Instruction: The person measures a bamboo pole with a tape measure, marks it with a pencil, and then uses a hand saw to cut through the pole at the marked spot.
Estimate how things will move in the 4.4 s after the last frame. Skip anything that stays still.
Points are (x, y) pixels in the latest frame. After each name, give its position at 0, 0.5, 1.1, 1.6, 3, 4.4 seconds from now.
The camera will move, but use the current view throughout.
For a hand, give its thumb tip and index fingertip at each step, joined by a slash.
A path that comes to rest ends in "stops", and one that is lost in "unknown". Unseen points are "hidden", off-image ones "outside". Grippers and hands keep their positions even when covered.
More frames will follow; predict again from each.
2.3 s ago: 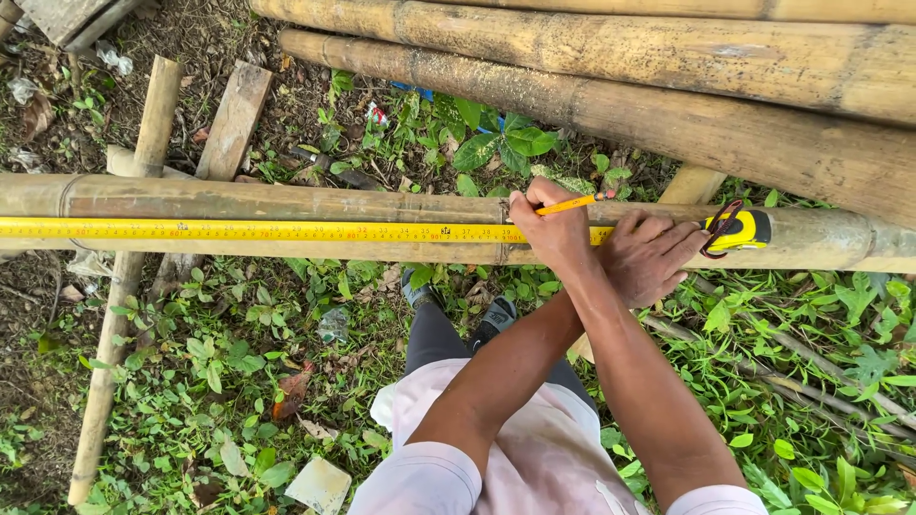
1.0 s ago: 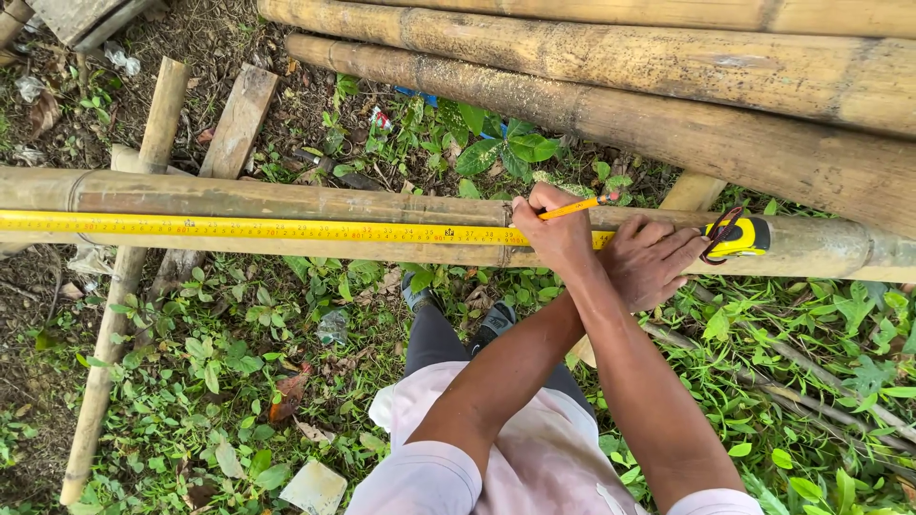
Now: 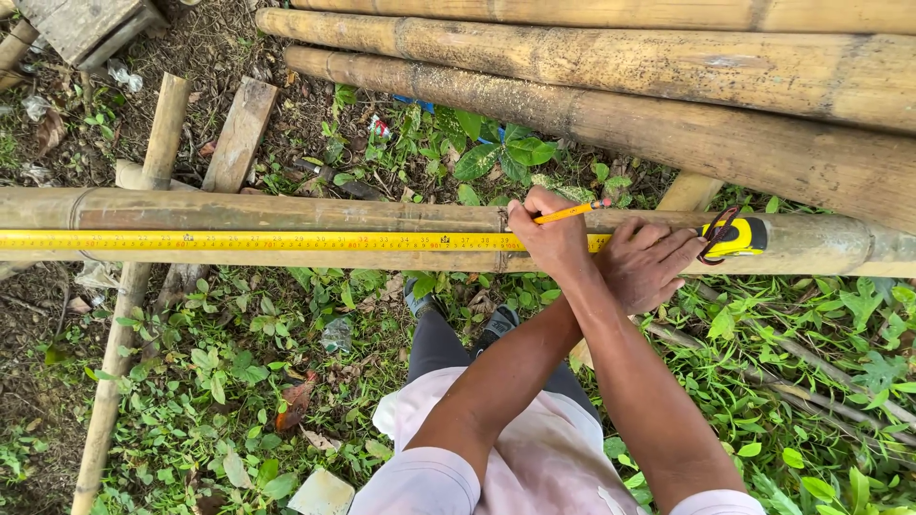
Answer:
yellow and black tape measure: (736, 236) (734, 236) (719, 239) (604, 325) (625, 349) outside
orange pencil: (560, 215) (557, 215) (810, 320) hidden hidden (816, 328)
left hand: (678, 280)/(700, 241) (676, 281)/(699, 239) (663, 256)/(673, 231) (556, 334)/(557, 314) (615, 315)/(617, 312) outside
right hand: (512, 204)/(535, 224) (512, 203)/(534, 223) (781, 292)/(764, 299) (577, 333)/(605, 299) (593, 377)/(632, 316) (843, 268)/(879, 288)

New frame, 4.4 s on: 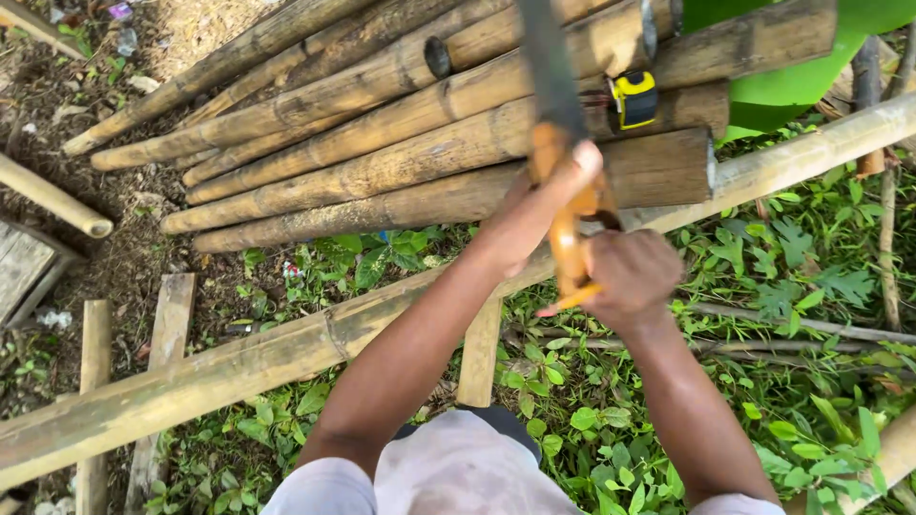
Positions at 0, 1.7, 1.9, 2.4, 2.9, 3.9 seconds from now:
hand saw with wooden handle: (554, 122) (180, 318) (203, 311) (384, 329) (453, 319) (395, 326)
left hand: (572, 158)/(588, 169) (222, 387)/(223, 371) (250, 383)/(260, 376) (403, 484)/(418, 439) (277, 365)/(222, 292) (286, 357)/(224, 306)
right hand: (564, 246)/(594, 250) (529, 319)/(550, 265) (372, 475)/(366, 391) (433, 481)/(441, 451) (494, 468)/(512, 425) (444, 453)/(458, 414)

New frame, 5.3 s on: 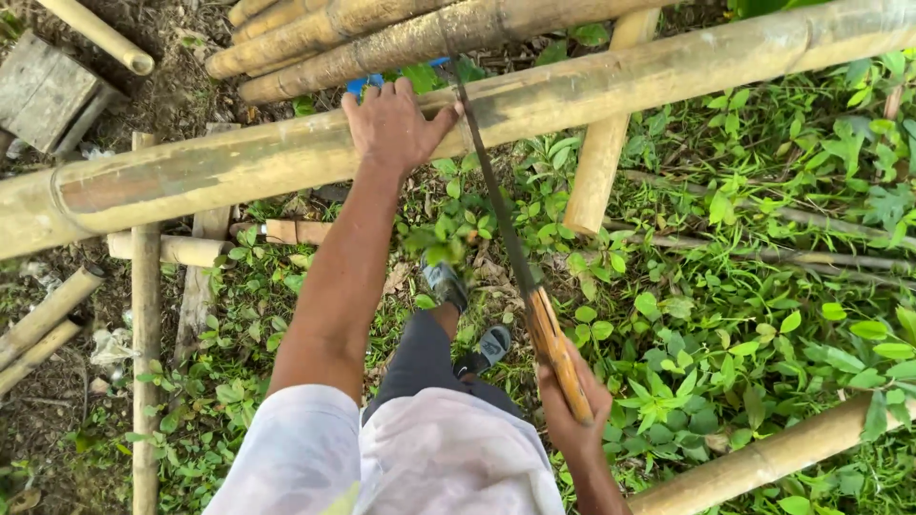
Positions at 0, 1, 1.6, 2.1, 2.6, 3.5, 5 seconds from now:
hand saw with wooden handle: (514, 250) (512, 205) (489, 169) (499, 161) (512, 160) (508, 180) (515, 153)
left hand: (454, 105)/(403, 95) (474, 126)/(419, 108) (470, 116)/(417, 99) (483, 121)/(425, 111) (463, 170)/(437, 93) (458, 169)/(424, 91) (461, 163)/(434, 94)
right hand: (546, 360)/(562, 325) (541, 332)/(558, 299) (506, 318)/(535, 273) (523, 303)/(542, 267) (530, 301)/(550, 268) (532, 317)/(551, 282) (540, 296)/(557, 263)

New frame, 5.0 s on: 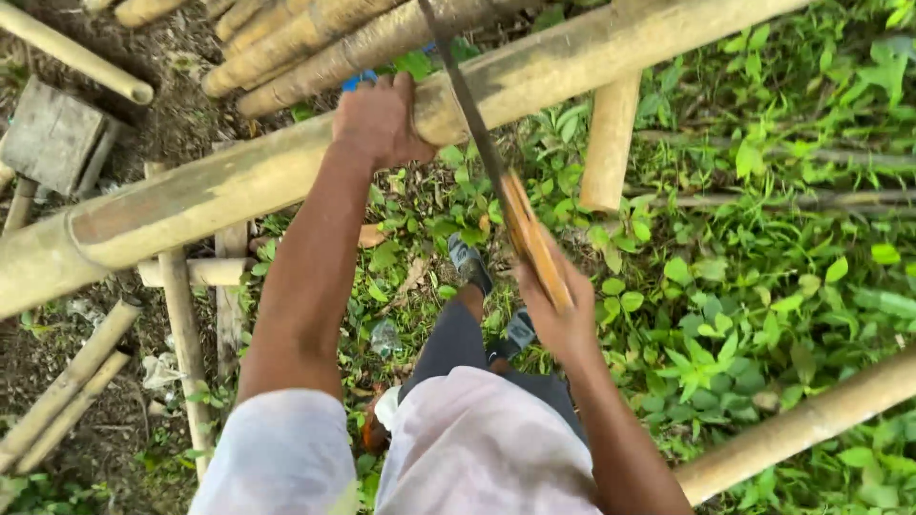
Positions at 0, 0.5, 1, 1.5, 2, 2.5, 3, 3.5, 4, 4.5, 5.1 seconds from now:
hand saw with wooden handle: (482, 143) (500, 178) (518, 214) (528, 237) (536, 263) (534, 262) (466, 109) (480, 88) (480, 83) (491, 93) (526, 214)
left hand: (434, 162)/(396, 96) (437, 154)/(403, 85) (434, 150)/(396, 78) (428, 155)/(392, 90) (437, 158)/(398, 93) (436, 155)/(396, 93) (433, 175)/(401, 88) (451, 173)/(419, 88) (448, 174)/(416, 84) (448, 163)/(420, 73) (449, 170)/(419, 81)
right hand: (531, 284)/(543, 248) (547, 315)/(563, 277) (551, 335)/(564, 298) (562, 365)/(575, 329) (562, 352)/(571, 316) (558, 327)/(569, 294) (506, 243)/(524, 201) (523, 223)/(530, 202) (519, 222)/(522, 209) (522, 233)/(533, 201) (551, 330)/(567, 293)

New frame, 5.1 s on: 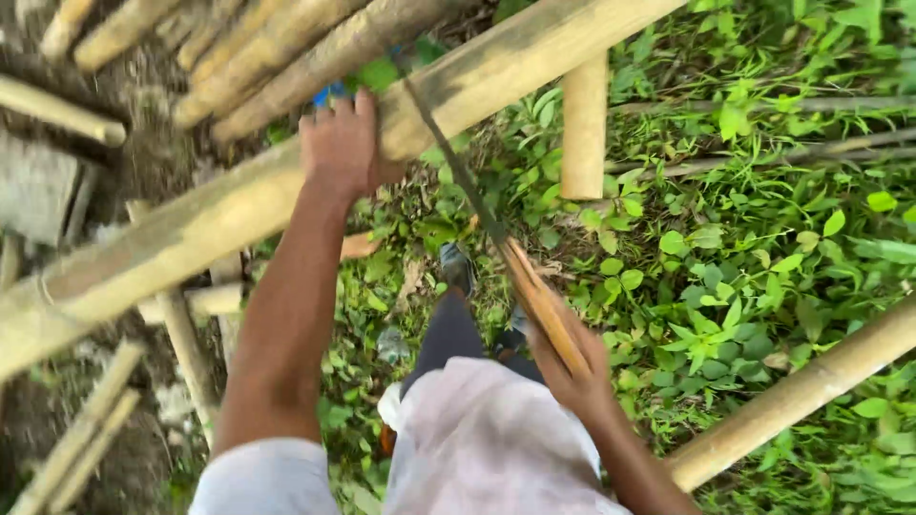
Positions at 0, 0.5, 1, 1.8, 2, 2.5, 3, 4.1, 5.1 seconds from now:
hand saw with wooden handle: (487, 217) (501, 233) (508, 247) (433, 109) (505, 249) (509, 253) (525, 262) (448, 125) (451, 141)
right hand: (528, 332)/(538, 293) (539, 349)/(550, 305) (558, 368)/(567, 331) (487, 244)/(492, 218) (549, 361)/(556, 324) (554, 362)/(559, 314) (580, 384)/(588, 342) (506, 237)/(511, 227) (503, 242)/(507, 220)

